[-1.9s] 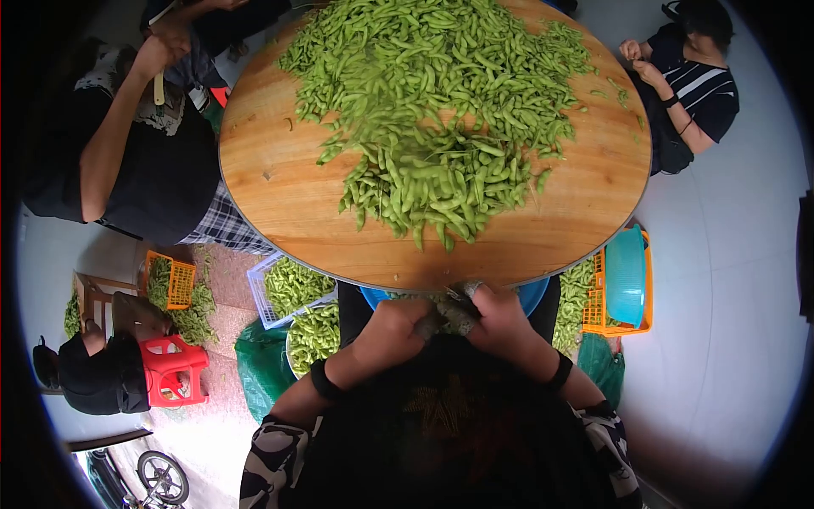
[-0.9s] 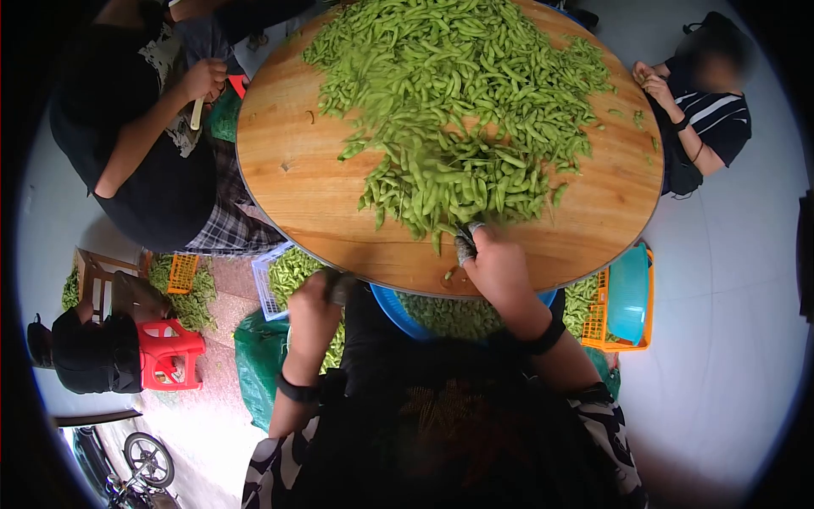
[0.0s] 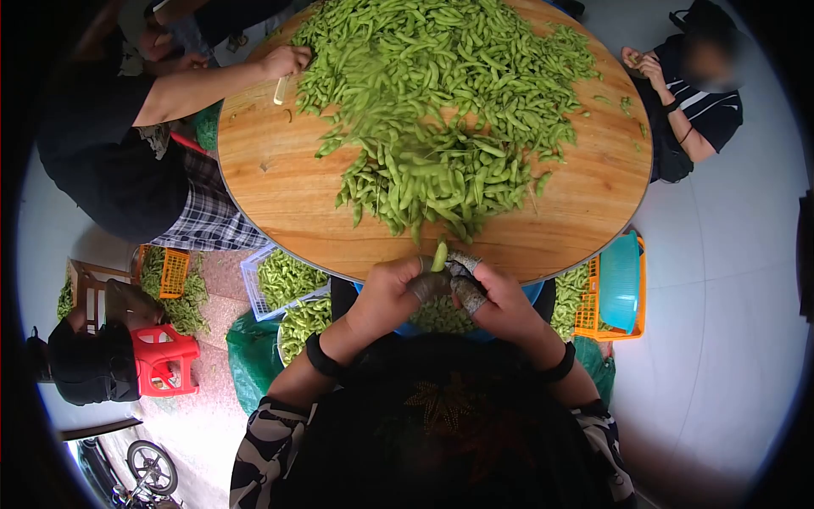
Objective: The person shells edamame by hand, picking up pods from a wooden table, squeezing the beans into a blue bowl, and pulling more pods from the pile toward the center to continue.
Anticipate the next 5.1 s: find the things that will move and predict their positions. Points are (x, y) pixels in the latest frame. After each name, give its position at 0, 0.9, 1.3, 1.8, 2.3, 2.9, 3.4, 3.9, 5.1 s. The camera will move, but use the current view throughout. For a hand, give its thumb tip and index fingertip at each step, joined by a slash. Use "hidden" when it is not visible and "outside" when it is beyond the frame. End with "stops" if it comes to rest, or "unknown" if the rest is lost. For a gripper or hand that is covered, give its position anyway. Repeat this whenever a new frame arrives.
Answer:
green edamame pod: (440, 257) (439, 278) (443, 281) (447, 312) (443, 325) (444, 314) hidden hidden (405, 288)
left hand: (436, 282)/(438, 274) (438, 303)/(430, 306) (430, 302)/(439, 315) (446, 315)/(448, 315) (436, 311)/(449, 331) (437, 322)/(440, 321) (436, 333)/(443, 326) (438, 334)/(446, 325) (420, 304)/(423, 284)
right hand: (462, 295)/(449, 266) (457, 313)/(445, 293) (463, 316)/(453, 302) (455, 299)/(449, 297) (461, 311)/(452, 306) (462, 315)/(469, 292) (455, 319)/(454, 315) (458, 315)/(460, 307) (452, 324)/(460, 299)

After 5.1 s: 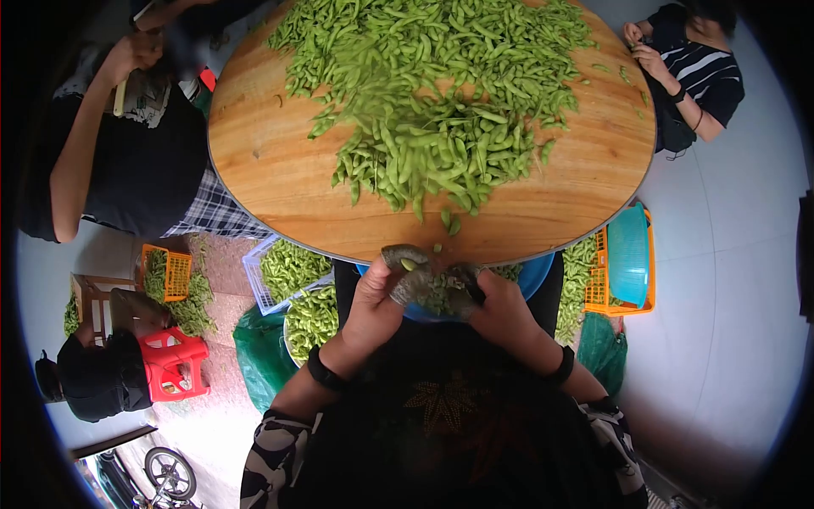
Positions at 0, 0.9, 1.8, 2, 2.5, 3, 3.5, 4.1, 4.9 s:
green edamame pod: (410, 265) (441, 275) (447, 305) hidden hidden hidden hidden hidden hidden
green edamame pod: (454, 227) (454, 227) (454, 227) (454, 227) (454, 227) (457, 228) (458, 267) (452, 277) (453, 286)
left hand: (426, 281)/(428, 258) (429, 288)/(426, 277) (436, 307)/(444, 306) (370, 286)/(371, 280) (380, 253)/(379, 238) (456, 244)/(459, 233) (447, 276)/(458, 280) (444, 290)/(450, 279) (445, 301)/(453, 296)
right hand: (462, 302)/(469, 275) (455, 293)/(441, 274) (460, 305)/(466, 287) (483, 289)/(487, 269) (463, 281)/(462, 266) (494, 275)/(496, 254) (477, 274)/(468, 261) (467, 299)/(458, 268) (473, 300)/(454, 293)

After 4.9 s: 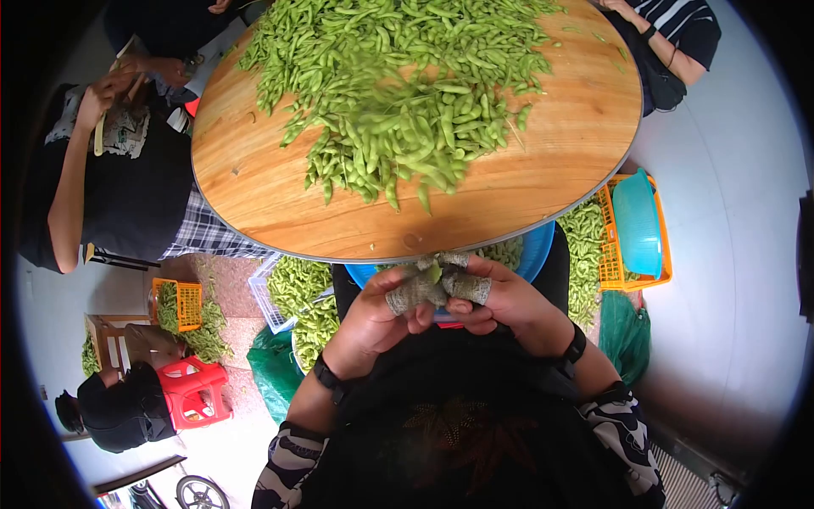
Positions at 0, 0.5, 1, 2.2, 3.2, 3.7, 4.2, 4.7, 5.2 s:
green edamame pod: (424, 196) (424, 196) (424, 196) (415, 249) (427, 251) (431, 257) hidden hidden hidden
green edamame pod: hidden hidden hidden hidden hidden hidden (449, 183) (432, 232) (434, 253)
left hand: (423, 288)/(433, 282) (408, 272)/(428, 277) (399, 286)/(408, 287) (408, 269)/(417, 264) (413, 266)/(412, 252) (412, 267)/(418, 265) (262, 277)/(241, 264) (419, 256)/(423, 245) (425, 270)/(421, 262)
right hand: (453, 283)/(432, 279) (435, 274)/(428, 263) (444, 282)/(439, 256) (434, 281)/(418, 249) (440, 276)/(424, 258) (451, 274)/(450, 248) (452, 206)/(457, 183) (460, 253)/(449, 218) (448, 273)/(428, 242)

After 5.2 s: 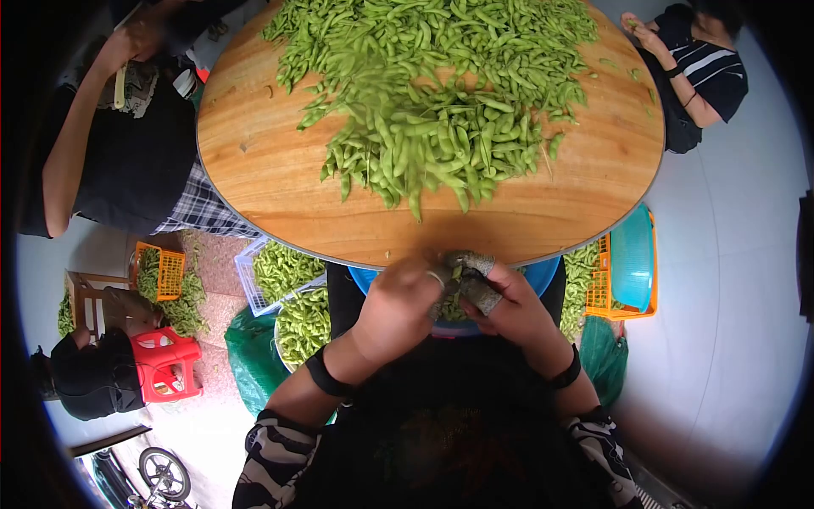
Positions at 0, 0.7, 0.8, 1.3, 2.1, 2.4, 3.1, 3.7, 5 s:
green edamame pod: (457, 272) (449, 266) (453, 266) (451, 283) (284, 257) hidden hidden hidden hidden
green edamame pod: (416, 207) (416, 207) (416, 207) (416, 207) (416, 207) (419, 201) (415, 273) (425, 289) (435, 271)
left hand: (445, 289)/(442, 281) (420, 285)/(423, 276) (440, 290)/(446, 280) (431, 284)/(435, 307) (294, 265)/(287, 255) (284, 264)/(272, 251) (416, 293)/(419, 282) (426, 309)/(427, 305) (424, 293)/(422, 284)
right hand: (468, 294)/(452, 260) (464, 283)/(448, 256) (467, 294)/(446, 269) (456, 291)/(449, 278) (433, 249)/(445, 230) (429, 227)/(442, 205) (443, 307)/(426, 276) (448, 315)/(431, 297) (456, 296)/(439, 276)

